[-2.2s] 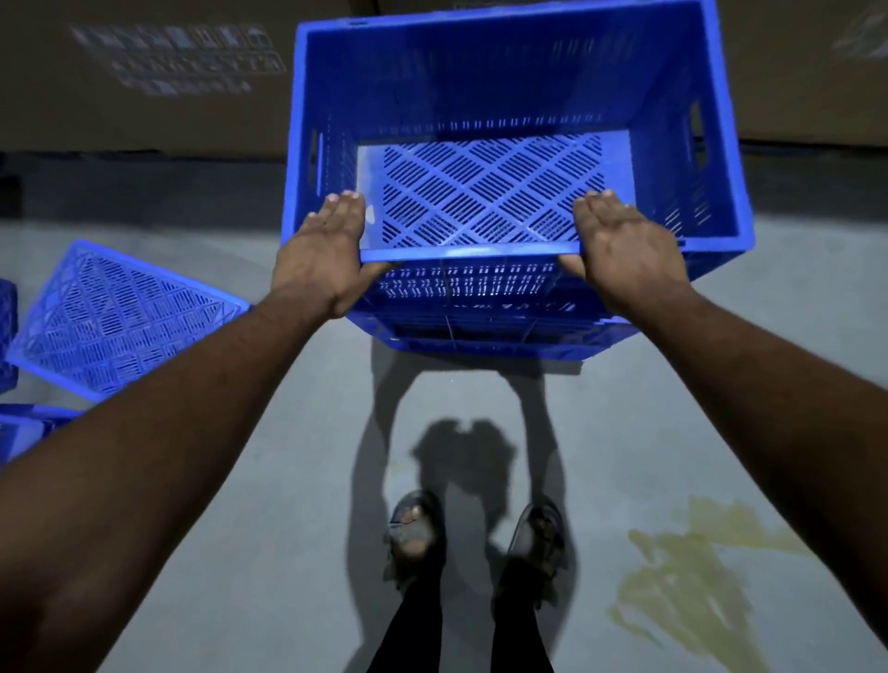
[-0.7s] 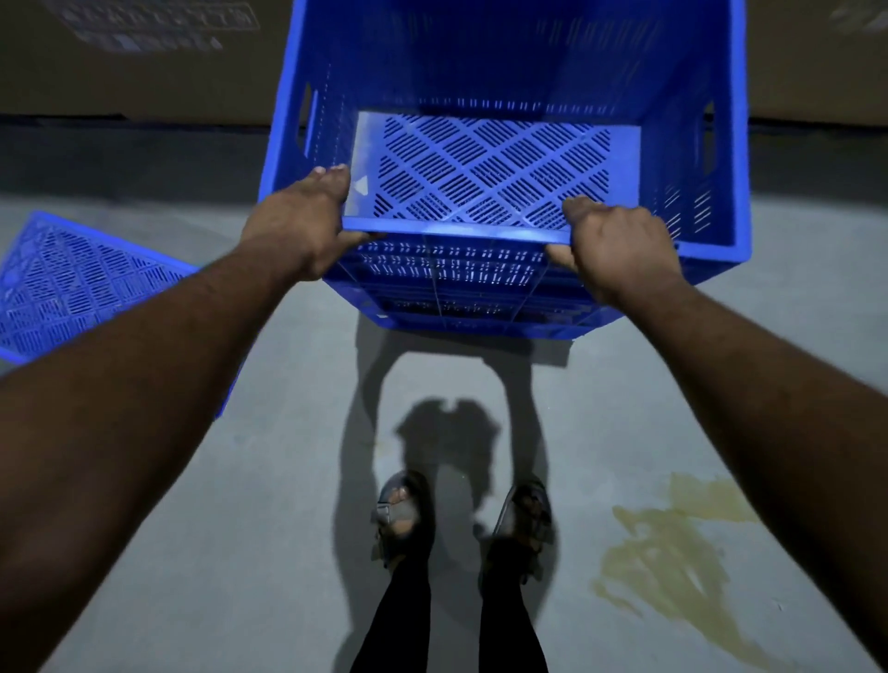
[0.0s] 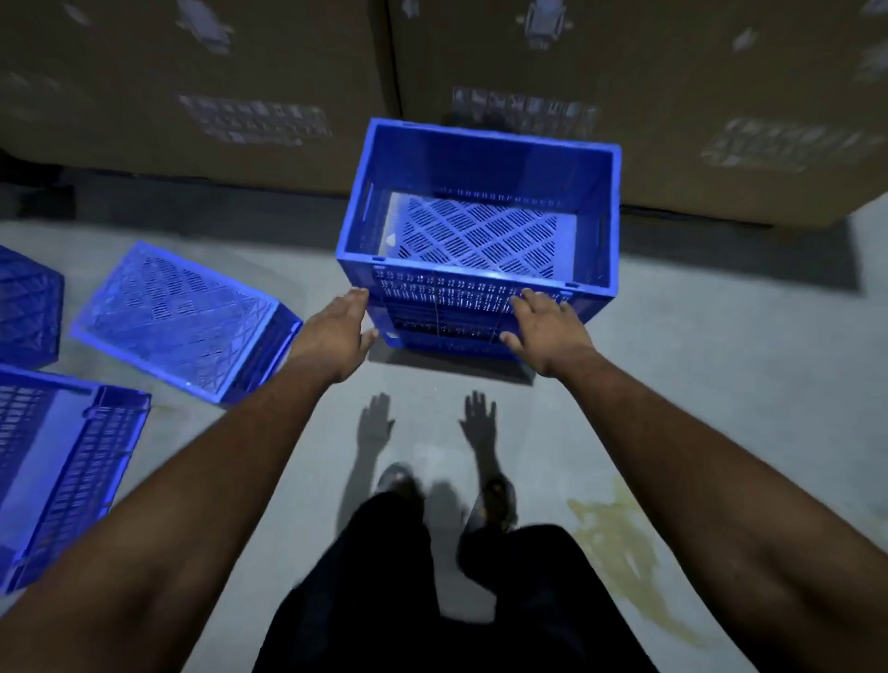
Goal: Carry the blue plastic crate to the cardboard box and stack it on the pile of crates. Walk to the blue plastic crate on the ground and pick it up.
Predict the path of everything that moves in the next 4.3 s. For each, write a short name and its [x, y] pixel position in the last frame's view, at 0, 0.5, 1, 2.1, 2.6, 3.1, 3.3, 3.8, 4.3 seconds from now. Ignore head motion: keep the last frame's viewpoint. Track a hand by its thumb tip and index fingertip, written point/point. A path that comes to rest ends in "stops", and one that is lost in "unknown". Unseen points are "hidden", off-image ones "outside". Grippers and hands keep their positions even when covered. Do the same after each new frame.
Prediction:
shallow blue crate with lattice bottom: [25, 308] [25, 308] [25, 308] [25, 308] [25, 308] [25, 308] [25, 308] [51, 284] outside
left hand: [373, 329]/[358, 288] outside outside outside outside outside outside outside outside
right hand: [504, 327]/[519, 291] [196, 614]/[193, 526] outside outside outside outside outside outside outside

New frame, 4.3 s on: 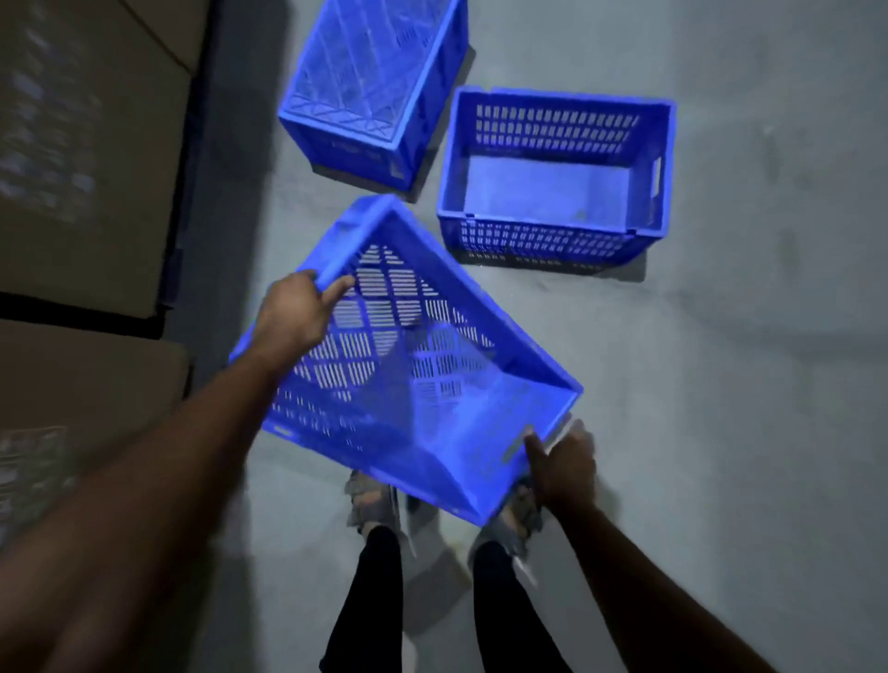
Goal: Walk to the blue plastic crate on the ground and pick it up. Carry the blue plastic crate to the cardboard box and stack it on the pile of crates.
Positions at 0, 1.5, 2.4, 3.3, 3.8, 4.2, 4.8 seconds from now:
shallow blue crate with lattice bottom: [409, 364] [452, 374] [864, 622] outside outside outside outside
left hand: [349, 277]/[319, 302] [297, 301]/[335, 345] unknown
right hand: [528, 427]/[560, 439] [626, 331]/[591, 376] unknown

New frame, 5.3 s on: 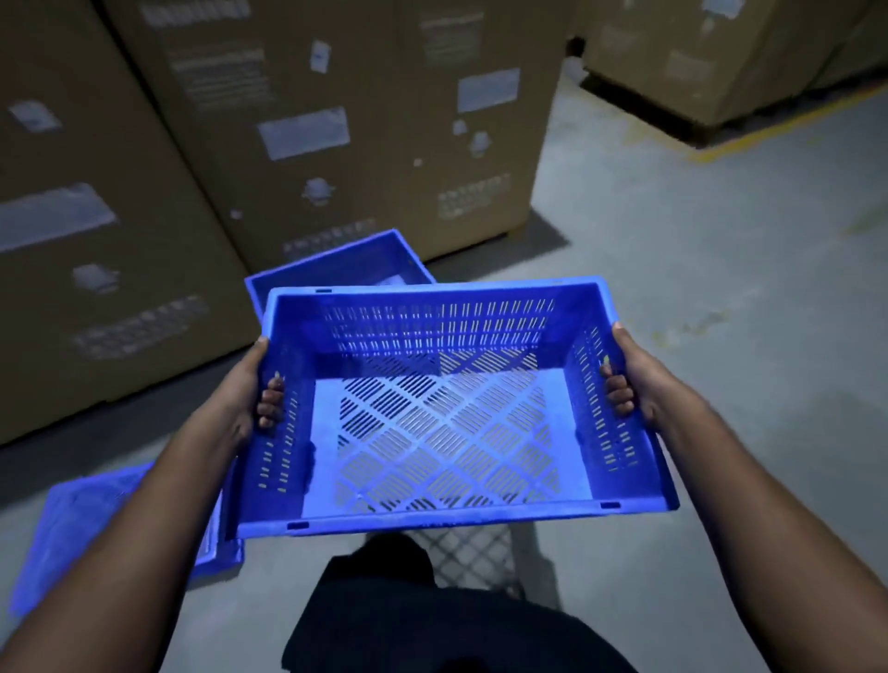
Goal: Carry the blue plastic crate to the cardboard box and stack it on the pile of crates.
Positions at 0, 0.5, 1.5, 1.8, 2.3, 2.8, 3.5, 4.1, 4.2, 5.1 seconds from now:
shallow blue crate with lattice bottom: [447, 416] [366, 275] [328, 248] [327, 243] [328, 245] [326, 250] [334, 253] stops
left hand: [268, 335]/[269, 384] [210, 244]/[229, 269] [242, 260]/[223, 257] [278, 278]/[238, 278] [290, 290]/[242, 277] [286, 306]/[244, 285] [282, 307]/[242, 286] [286, 311]/[246, 287] [287, 313]/[247, 289] [290, 319]/[263, 302]
right hand: [613, 320]/[611, 371] [451, 178]/[459, 207] [393, 210]/[396, 201] [395, 245]/[404, 204] [398, 247]/[409, 214] [396, 247]/[407, 214] [401, 254]/[417, 227] [413, 262]/[415, 220] [413, 260]/[414, 219] [416, 275]/[416, 248]

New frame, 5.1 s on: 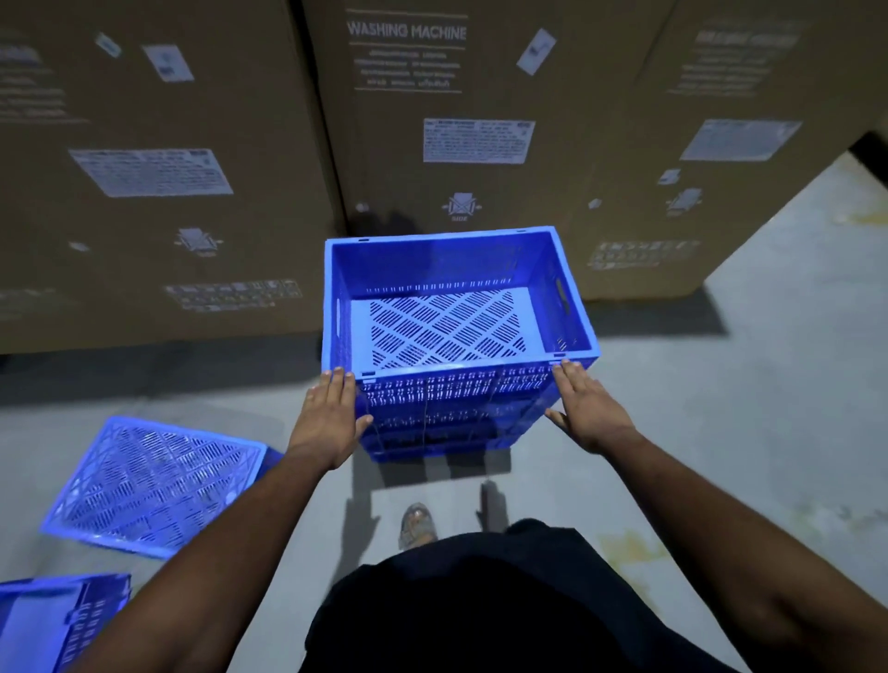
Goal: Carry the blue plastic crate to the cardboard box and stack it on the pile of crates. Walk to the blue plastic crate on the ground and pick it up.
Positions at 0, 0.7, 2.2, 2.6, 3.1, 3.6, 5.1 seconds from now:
blue crate with solid bottom: [49, 624] [49, 624] [49, 624] [49, 624] [49, 624] [49, 624] outside
left hand: [369, 413]/[347, 373] outside outside outside outside outside outside
right hand: [548, 409]/[562, 365] outside/[479, 597] outside outside outside outside outside

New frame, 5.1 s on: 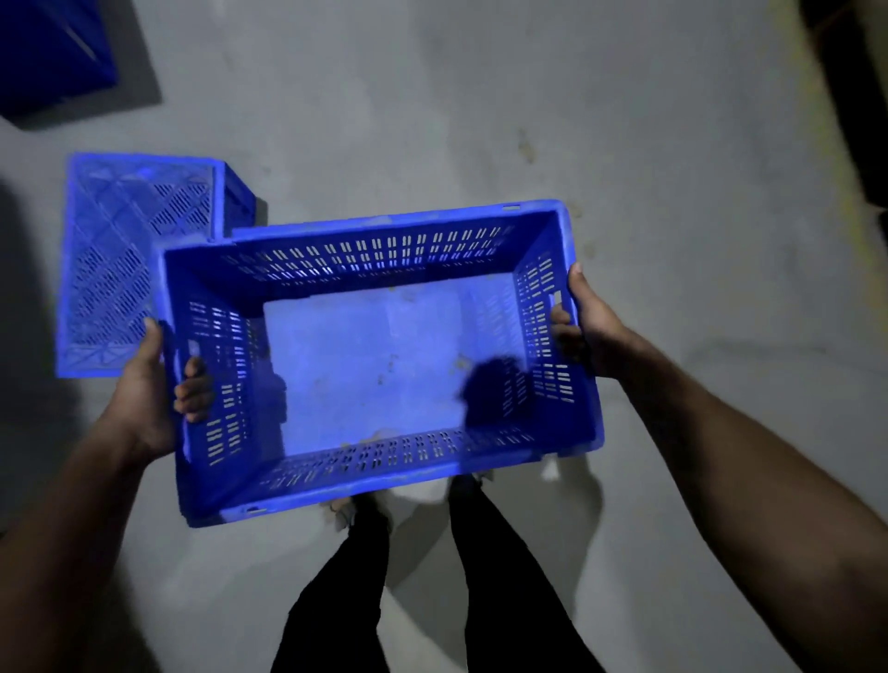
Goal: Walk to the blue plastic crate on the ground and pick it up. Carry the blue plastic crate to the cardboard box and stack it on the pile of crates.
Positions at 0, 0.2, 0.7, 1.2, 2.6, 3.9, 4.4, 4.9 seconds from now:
blue crate with solid bottom: [386, 364] [396, 410] [707, 424] [676, 90] outside outside hidden hidden
left hand: [147, 316]/[190, 373] [61, 300]/[88, 401] [334, 86]/[300, 241] outside unknown
right hand: [575, 264]/[572, 322] [681, 286]/[675, 365] outside outside unknown

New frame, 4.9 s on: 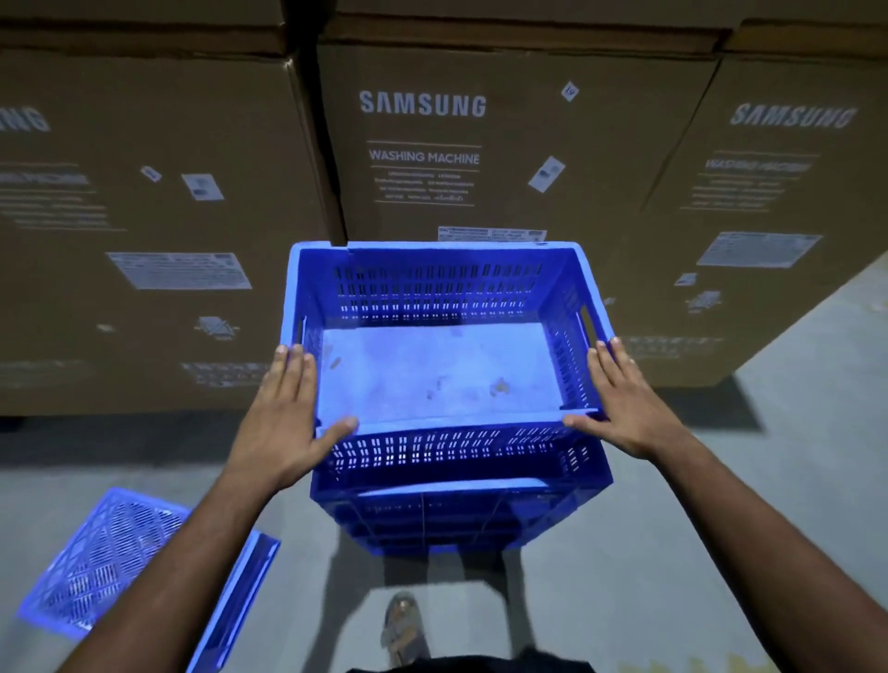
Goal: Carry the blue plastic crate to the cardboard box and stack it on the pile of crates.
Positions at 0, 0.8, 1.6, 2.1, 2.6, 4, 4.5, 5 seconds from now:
blue crate with solid bottom: [444, 358] [466, 367] [463, 369] [469, 367] [481, 364] [469, 383] [474, 390] [477, 388]
left hand: [348, 413]/[303, 356] [366, 437]/[307, 364] [350, 425]/[301, 355] [369, 424]/[316, 362] [380, 423]/[327, 361] [369, 453]/[306, 384] [366, 463]/[307, 393] [373, 450]/[315, 383]
right hand: [565, 416]/[594, 348] [589, 401]/[612, 342] [584, 420]/[609, 370] [601, 405]/[622, 356] [611, 399]/[632, 350] [607, 423]/[628, 370] [615, 441]/[640, 395] [618, 437]/[639, 392]

